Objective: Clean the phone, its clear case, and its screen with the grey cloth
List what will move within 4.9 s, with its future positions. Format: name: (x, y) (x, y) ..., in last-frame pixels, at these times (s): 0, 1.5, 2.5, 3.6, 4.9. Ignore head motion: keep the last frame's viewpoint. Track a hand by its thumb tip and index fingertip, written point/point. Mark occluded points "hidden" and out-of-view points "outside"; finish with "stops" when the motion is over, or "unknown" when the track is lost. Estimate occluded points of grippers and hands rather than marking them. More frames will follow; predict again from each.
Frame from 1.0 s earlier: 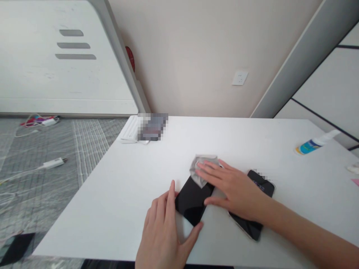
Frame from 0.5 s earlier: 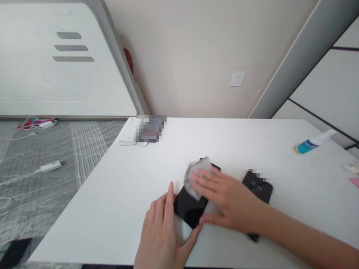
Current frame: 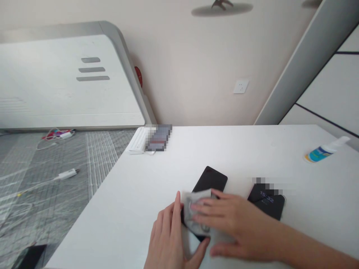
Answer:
grey cleaning cloth: (199, 211) (214, 172) (214, 171) (215, 171) (199, 201)
right hand: (213, 247)/(195, 213) (209, 227)/(201, 187) (209, 235)/(200, 189) (208, 224)/(201, 185) (211, 242)/(196, 198)

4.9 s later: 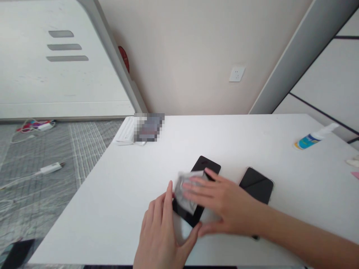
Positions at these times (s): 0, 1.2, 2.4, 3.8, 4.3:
grey cleaning cloth: (190, 191) (208, 160) (205, 165) (203, 170) (200, 176)
right hand: (201, 229)/(188, 188) (201, 207)/(193, 175) (203, 212)/(194, 177) (205, 215)/(193, 181) (205, 229)/(192, 185)

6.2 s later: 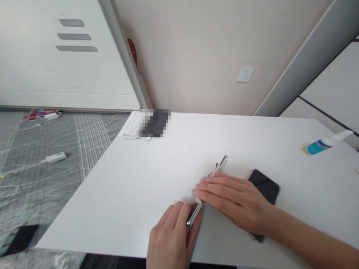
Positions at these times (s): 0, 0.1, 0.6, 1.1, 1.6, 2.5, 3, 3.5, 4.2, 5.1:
grey cleaning cloth: (205, 185) (214, 172) (208, 199) (210, 190) (211, 179) (226, 154) (218, 161) (199, 200) (224, 155) (212, 176)
left hand: (196, 213)/(196, 212) (198, 213)/(199, 204) (196, 215)/(198, 221) (198, 213)/(200, 215) (200, 213)/(199, 214) (200, 213)/(201, 211) (200, 213)/(199, 219) (200, 216)/(198, 224) (201, 213)/(202, 212) (202, 215)/(200, 219)
right hand: (216, 202)/(198, 196) (222, 188)/(207, 183) (208, 220)/(202, 185) (207, 214)/(207, 172) (208, 241)/(200, 181) (211, 214)/(208, 165) (210, 234)/(202, 175) (210, 268)/(192, 199) (211, 223)/(206, 167) (210, 250)/(198, 183)

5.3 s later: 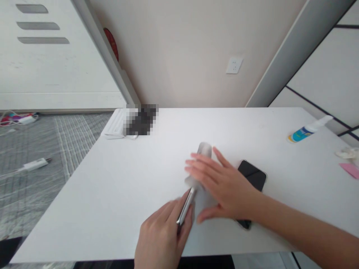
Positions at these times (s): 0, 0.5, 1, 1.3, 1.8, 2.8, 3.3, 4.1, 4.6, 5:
grey cleaning cloth: (199, 165) (211, 147) (203, 157) (211, 147) (201, 162) (193, 180) (204, 161) (204, 163) (202, 162) (204, 152)
left hand: (189, 211)/(187, 215) (187, 209)/(187, 215) (188, 212)/(186, 214) (189, 210)/(190, 201) (189, 211)/(188, 210) (186, 211)/(187, 213) (188, 210)/(190, 207) (188, 210)/(190, 204) (186, 211)/(188, 212) (187, 209)/(187, 216)
right hand: (195, 230)/(187, 172) (195, 206)/(193, 156) (194, 230)/(187, 171) (196, 209)/(193, 157) (194, 241)/(185, 177) (194, 230)/(181, 180) (196, 212)/(192, 160) (195, 209)/(193, 168) (195, 229)/(188, 174) (195, 220)/(188, 171)

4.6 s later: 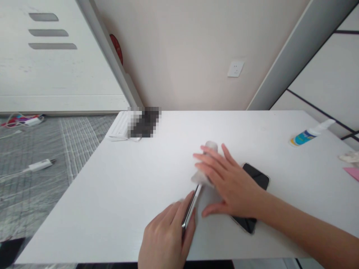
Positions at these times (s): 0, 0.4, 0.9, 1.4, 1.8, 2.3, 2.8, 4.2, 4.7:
grey cleaning cloth: (205, 164) (208, 155) (187, 194) (188, 198) (190, 193) (207, 159) (204, 162) (193, 180) (206, 154)
left hand: (190, 214)/(191, 215) (190, 212)/(190, 219) (190, 215)/(190, 220) (190, 214)/(189, 221) (190, 214)/(190, 221) (191, 212)/(192, 216) (190, 212)/(190, 220) (190, 213)/(190, 222) (191, 212)/(190, 225)
right hand: (200, 233)/(192, 176) (199, 223)/(192, 174) (199, 258)/(181, 199) (201, 250)/(180, 195) (199, 248)/(181, 192) (202, 226)/(191, 173) (203, 238)/(187, 178) (202, 237)/(185, 184) (203, 219)/(191, 171)

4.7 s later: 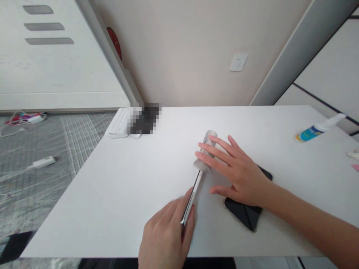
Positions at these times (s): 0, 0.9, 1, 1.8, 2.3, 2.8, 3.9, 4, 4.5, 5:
grey cleaning cloth: (206, 151) (202, 160) (189, 187) (185, 195) (186, 190) (201, 159) (181, 206) (193, 176) (207, 152) (198, 171)
left hand: (190, 209)/(189, 222) (191, 209)/(191, 213) (192, 208)/(190, 217) (190, 211)/(189, 219) stops
right hand: (202, 218)/(190, 168) (202, 222)/(191, 170) (201, 246)/(183, 188) (202, 260)/(179, 196) (199, 239)/(180, 189) (202, 216)/(190, 170) (202, 261)/(176, 203) (201, 232)/(185, 181) (201, 209)/(194, 163) (201, 229)/(187, 180)

